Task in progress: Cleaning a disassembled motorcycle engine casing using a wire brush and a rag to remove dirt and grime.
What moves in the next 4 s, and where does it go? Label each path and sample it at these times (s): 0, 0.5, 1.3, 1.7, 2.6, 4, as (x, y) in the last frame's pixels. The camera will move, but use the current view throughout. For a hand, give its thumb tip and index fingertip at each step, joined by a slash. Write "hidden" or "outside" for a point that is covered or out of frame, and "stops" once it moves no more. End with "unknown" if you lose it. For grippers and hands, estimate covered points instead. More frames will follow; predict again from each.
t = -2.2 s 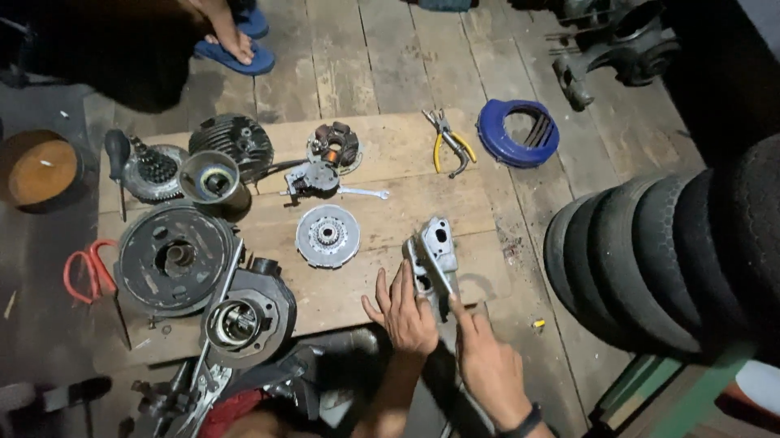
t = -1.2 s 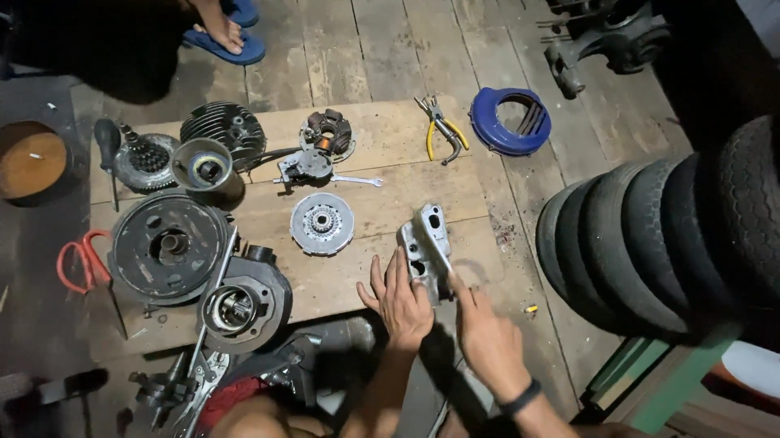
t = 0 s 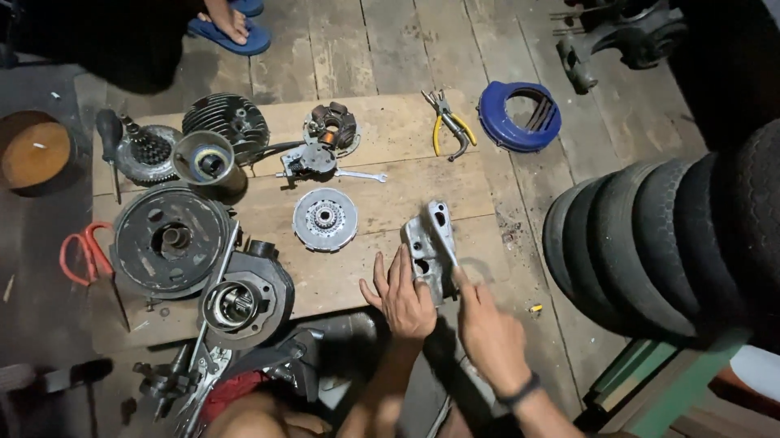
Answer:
red-handled wire brush: (455, 265) (463, 271) (453, 199) (461, 216) (467, 205) (512, 286)
left hand: (423, 285)/(404, 246) (421, 285)/(407, 244) (419, 280)/(405, 242) (422, 284)/(405, 245) (417, 281)/(404, 244) (432, 268)/(402, 244)
right hand: (466, 308)/(461, 272) (478, 320)/(468, 278) (463, 239)/(454, 200) (462, 254)/(466, 221) (467, 233)/(466, 207) (511, 321)/(517, 282)

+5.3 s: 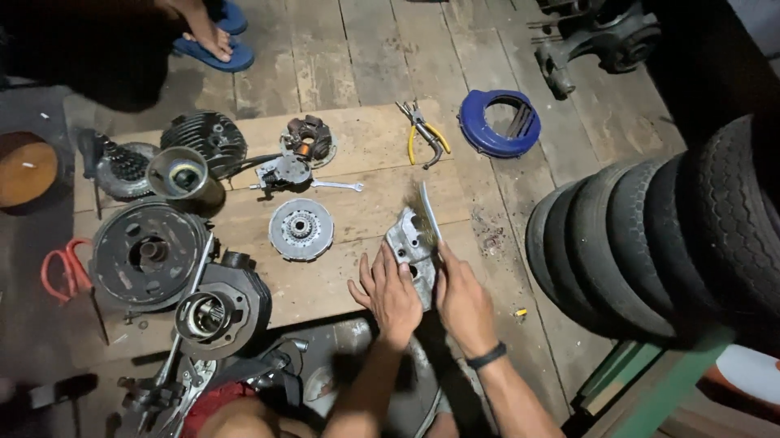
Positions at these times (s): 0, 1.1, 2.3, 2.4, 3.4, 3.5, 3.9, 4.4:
red-handled wire brush: (440, 241) (428, 221) (435, 248) (440, 265) (437, 257) (437, 260) (437, 248) (423, 231)
right hand: (444, 274)/(440, 243) (432, 256)/(433, 226) (445, 289)/(436, 256) (453, 310)/(443, 275) (452, 299)/(439, 264) (451, 303)/(438, 268) (450, 292)/(438, 253) (437, 273)/(424, 237)

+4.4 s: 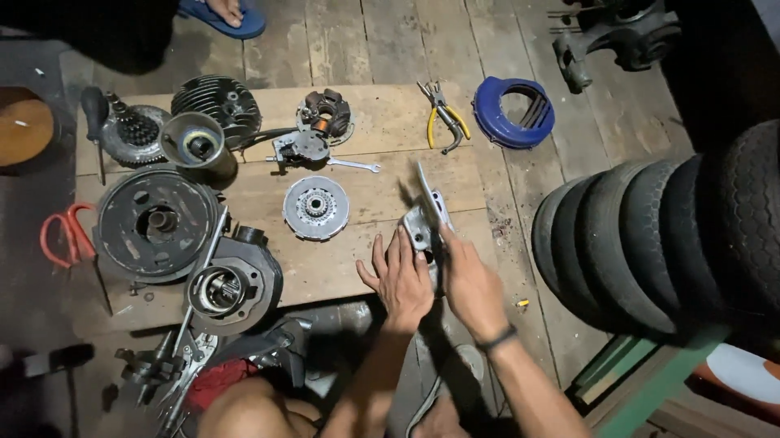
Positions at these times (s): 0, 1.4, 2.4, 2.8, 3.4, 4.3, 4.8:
red-handled wire brush: (440, 220) (450, 208) (456, 205) (479, 242) (760, 377) outside outside
gray metal engine casing: (427, 236) (427, 230) (425, 230) (432, 237) (429, 243) (431, 247) (444, 245)
left hand: (420, 254)/(402, 228) (419, 257)/(402, 229) (419, 258)/(400, 228) (420, 255)/(401, 225) (415, 259)/(398, 230) (415, 237)/(430, 227) (417, 262)/(458, 225)
right hand: (451, 264)/(441, 226) (427, 253)/(427, 211) (434, 257)/(427, 215) (470, 291)/(462, 253) (529, 226)/(548, 187) (537, 253)/(545, 237) (533, 258)/(539, 233)

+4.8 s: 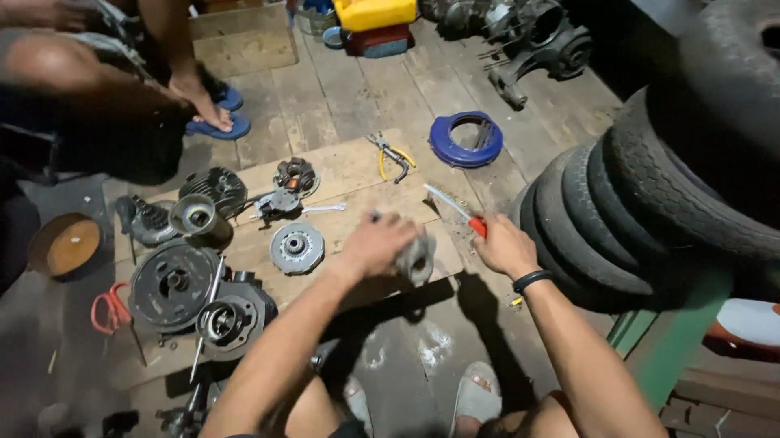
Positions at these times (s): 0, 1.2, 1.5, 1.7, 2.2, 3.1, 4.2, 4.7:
red-handled wire brush: (469, 219) (350, 246) stops
gray metal engine casing: (408, 252) (347, 244) (353, 242) (362, 239) (369, 242) (401, 299) (368, 247) (360, 250)
left hand: (390, 272)/(415, 231) (277, 217)/(305, 251) (296, 224)/(339, 207) (305, 208)/(348, 209) (334, 205)/(370, 212) (402, 248)/(413, 265) (316, 226)/(351, 210) (300, 214)/(320, 244)
right hand: (478, 241)/(482, 221) (434, 233)/(432, 210) (431, 203)/(429, 185) (422, 207)/(419, 190) (410, 230)/(401, 218) (415, 226)/(424, 250) (429, 212)/(426, 200) (425, 210)/(421, 205)

